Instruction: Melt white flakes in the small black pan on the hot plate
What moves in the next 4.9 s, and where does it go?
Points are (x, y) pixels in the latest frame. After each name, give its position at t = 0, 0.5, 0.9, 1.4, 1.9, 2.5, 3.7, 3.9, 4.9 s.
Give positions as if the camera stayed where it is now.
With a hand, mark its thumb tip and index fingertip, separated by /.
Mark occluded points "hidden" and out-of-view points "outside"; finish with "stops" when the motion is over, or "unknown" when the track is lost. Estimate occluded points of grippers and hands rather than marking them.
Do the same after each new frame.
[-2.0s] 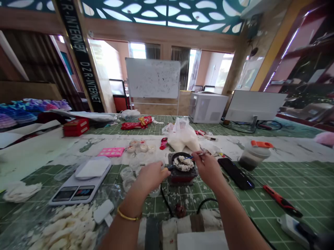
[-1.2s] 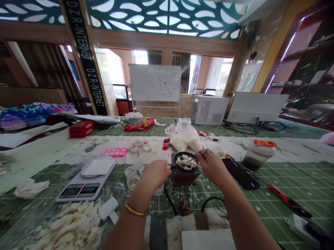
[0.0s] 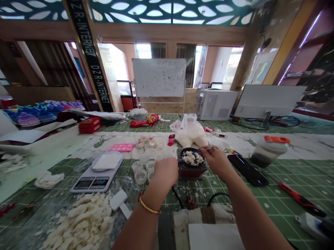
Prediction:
left hand: (176, 167)/(174, 167) (175, 168)/(172, 170) (179, 165)/(172, 159) (175, 168)/(172, 169) stops
right hand: (202, 148)/(199, 150) (206, 148)/(202, 152) (206, 149)/(202, 155) (206, 149)/(204, 155) (204, 152)/(202, 160) (210, 150)/(209, 155) (208, 151)/(206, 157) (209, 151)/(207, 157) (207, 151)/(204, 155)

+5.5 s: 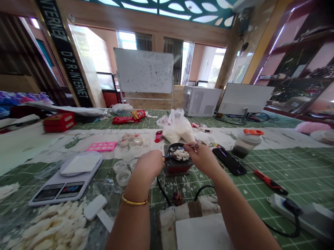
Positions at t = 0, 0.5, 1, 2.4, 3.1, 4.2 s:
thin blue stirring spoon: (186, 148) (189, 148) (191, 150) (194, 145) (185, 148) (188, 148)
right hand: (187, 146)/(184, 148) (192, 145)/(189, 149) (196, 146)/(196, 148) (198, 143)/(196, 145) (190, 146)/(187, 148) (191, 146)/(188, 148)

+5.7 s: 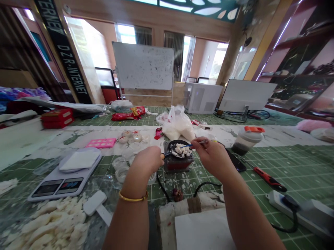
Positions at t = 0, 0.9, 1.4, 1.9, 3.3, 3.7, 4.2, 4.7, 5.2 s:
right hand: (193, 142)/(191, 145) (195, 144)/(194, 148) (193, 144)/(190, 147) (191, 148)/(189, 153) (197, 143)/(195, 148) (194, 145)/(191, 151) (189, 147)/(186, 150) (194, 143)/(191, 144) (195, 143)/(192, 145)

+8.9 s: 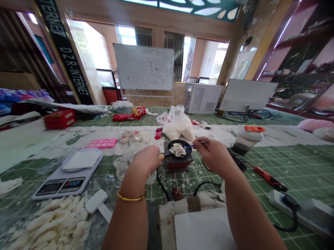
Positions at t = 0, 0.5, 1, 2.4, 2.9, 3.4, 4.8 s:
thin blue stirring spoon: (192, 146) (188, 147) (187, 142) (187, 148) (191, 148) (190, 148) (181, 145)
right hand: (196, 143)/(193, 146) (192, 145)/(189, 149) (190, 142)/(187, 143) (192, 146)/(190, 150) (193, 145)/(191, 150) (195, 144)/(193, 149) (184, 145)/(180, 144)

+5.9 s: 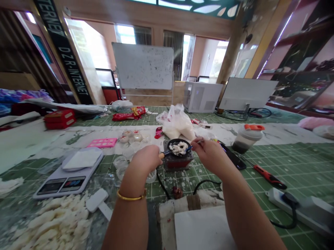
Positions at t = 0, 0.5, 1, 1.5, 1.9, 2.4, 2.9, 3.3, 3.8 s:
thin blue stirring spoon: (190, 146) (189, 141) (191, 141) (189, 147) (189, 146) (183, 148) (188, 146) (188, 145) (190, 145)
right hand: (194, 143)/(192, 147) (194, 140)/(191, 142) (194, 140)/(192, 142) (193, 144)/(192, 148) (192, 143)/(190, 146) (188, 146)/(185, 148) (191, 143)/(188, 147) (192, 143)/(189, 146) (193, 142)/(190, 145)

